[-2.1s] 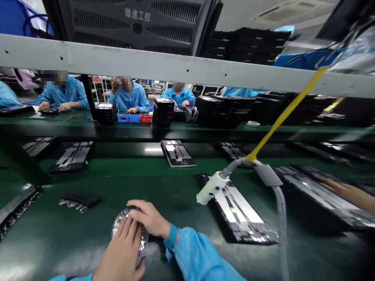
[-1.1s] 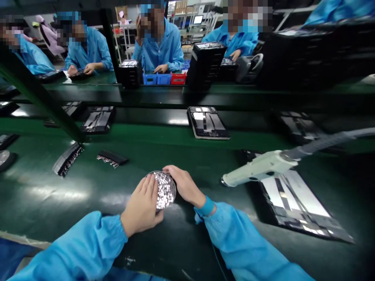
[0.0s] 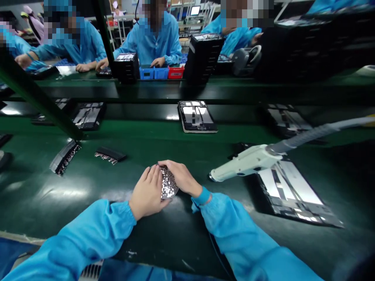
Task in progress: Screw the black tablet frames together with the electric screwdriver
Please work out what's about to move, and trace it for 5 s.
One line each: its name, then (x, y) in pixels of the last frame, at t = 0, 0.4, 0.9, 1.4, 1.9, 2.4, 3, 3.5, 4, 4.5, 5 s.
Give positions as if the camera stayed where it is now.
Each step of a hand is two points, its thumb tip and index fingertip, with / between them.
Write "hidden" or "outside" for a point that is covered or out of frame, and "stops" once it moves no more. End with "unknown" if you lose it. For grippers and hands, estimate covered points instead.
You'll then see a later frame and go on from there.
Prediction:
round metal screw tray: (165, 183) (164, 184) (165, 189) (157, 185) (172, 186) (185, 200) (205, 217) (192, 211) (197, 195) (204, 175) (200, 176)
black tablet frame: (88, 116) (88, 116) (88, 116) (84, 101) (97, 110) (120, 119) (156, 167) (157, 160) (153, 166) stops
left hand: (172, 201)/(163, 175) (171, 199)/(163, 174) (121, 151)/(121, 151) (106, 117)/(103, 117) (114, 121)/(114, 117) (137, 136)/(144, 135) (168, 209)/(178, 193) (166, 176)/(176, 169) (125, 151)/(130, 144) (126, 159)/(126, 152) (120, 154)/(119, 155)
right hand: (166, 162)/(157, 168) (169, 160)/(159, 165) (167, 198)/(168, 175) (155, 208)/(152, 169) (168, 200)/(173, 172) (180, 211)/(187, 182) (197, 224)/(205, 193) (192, 239)/(192, 192) (196, 216)/(197, 174) (197, 184)/(207, 157) (194, 186)/(201, 161)

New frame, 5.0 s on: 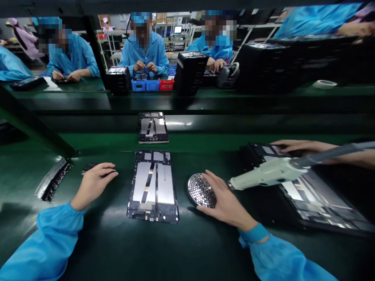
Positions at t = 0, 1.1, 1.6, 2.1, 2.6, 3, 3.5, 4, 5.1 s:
white electric screwdriver: (268, 173) (312, 161) (320, 137) (224, 146) (217, 148) (210, 156) (194, 160) (194, 162) (214, 150)
black tablet frame: (154, 186) (150, 188) (157, 205) (161, 231) (165, 232) (169, 237) (172, 239) (171, 240) (165, 231)
left hand: (118, 172)/(116, 173) (171, 159)/(170, 156) (171, 178)/(171, 166) (177, 203)/(178, 185) (181, 203)/(180, 186) stops
right hand: (196, 202)/(201, 174) (267, 158)/(269, 160) (261, 140)/(274, 132) (212, 159)/(215, 152) (208, 161)/(212, 154) (199, 163)/(200, 153) (186, 168)/(186, 160) (184, 167)/(186, 162) (206, 161)/(210, 155)

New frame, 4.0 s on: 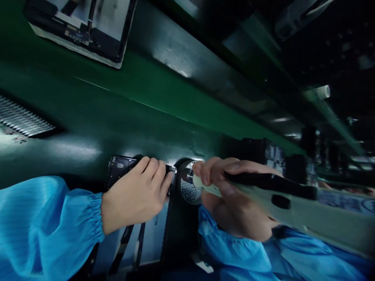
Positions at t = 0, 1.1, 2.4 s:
white electric screwdriver: (287, 207) (312, 182) (298, 250)
black tablet frame: (135, 217) (129, 211) (134, 217)
right hand: (215, 177)/(235, 175) (236, 160)/(252, 154) (197, 197)/(219, 198)

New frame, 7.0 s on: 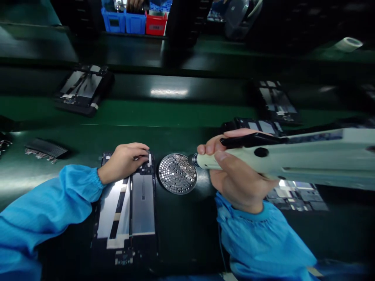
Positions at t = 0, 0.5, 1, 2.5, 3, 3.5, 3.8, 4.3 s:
white electric screwdriver: (287, 158) (257, 154) (177, 151) (210, 145) (183, 158) (161, 171) (156, 174) (188, 170)
black tablet frame: (126, 211) (129, 208) (130, 212) (128, 203) (127, 208) (128, 209) (129, 209) (132, 212)
left hand: (149, 156)/(150, 156) (149, 179)/(153, 160) (155, 188)/(155, 169) (153, 186)/(154, 169) (155, 187)/(153, 169) (155, 183)/(153, 169) (156, 184)/(153, 170) (151, 275)/(158, 252)
right hand: (214, 151)/(229, 137) (205, 152)/(217, 139) (158, 158)/(154, 144) (179, 148)/(183, 139) (168, 158)/(172, 145) (152, 171)/(147, 164) (150, 175)/(143, 167) (161, 165)/(161, 153)

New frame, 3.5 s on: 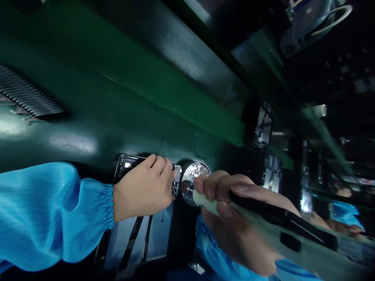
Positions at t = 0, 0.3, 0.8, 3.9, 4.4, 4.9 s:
white electric screwdriver: (284, 234) (264, 230) (369, 268) (328, 197) (308, 189) outside
black tablet frame: (141, 215) (142, 215) (138, 213) (267, 107) stops
left hand: (176, 189)/(173, 169) (176, 190)/(171, 171) outside/(160, 255) unknown
right hand: (214, 196)/(232, 198) (208, 199)/(226, 201) (249, 204)/(288, 203) (255, 172)/(276, 167) (241, 167)/(256, 163) (298, 195)/(344, 195)

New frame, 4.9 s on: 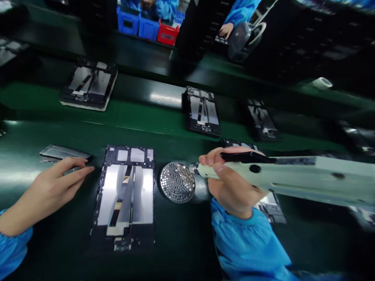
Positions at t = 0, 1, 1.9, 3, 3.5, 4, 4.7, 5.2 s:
white electric screwdriver: (281, 175) (307, 185) (280, 183) (179, 173) (169, 183) (167, 183) (184, 173) (186, 175)
black tablet frame: (125, 197) (122, 198) (131, 222) (134, 223) (133, 224) stops
left hand: (83, 172)/(93, 169) (149, 150)/(149, 150) (153, 192)/(153, 174) (157, 195)/(158, 178) (154, 189)/(155, 188) (152, 187)/(155, 188) (154, 190)/(156, 180) (156, 193)/(157, 181)
right hand: (214, 163)/(228, 153) (232, 169)/(242, 160) (207, 167)/(222, 154) (164, 172)/(162, 160) (163, 182)/(157, 169) (161, 184)/(155, 171) (164, 172)/(165, 160) (165, 174)/(163, 163)

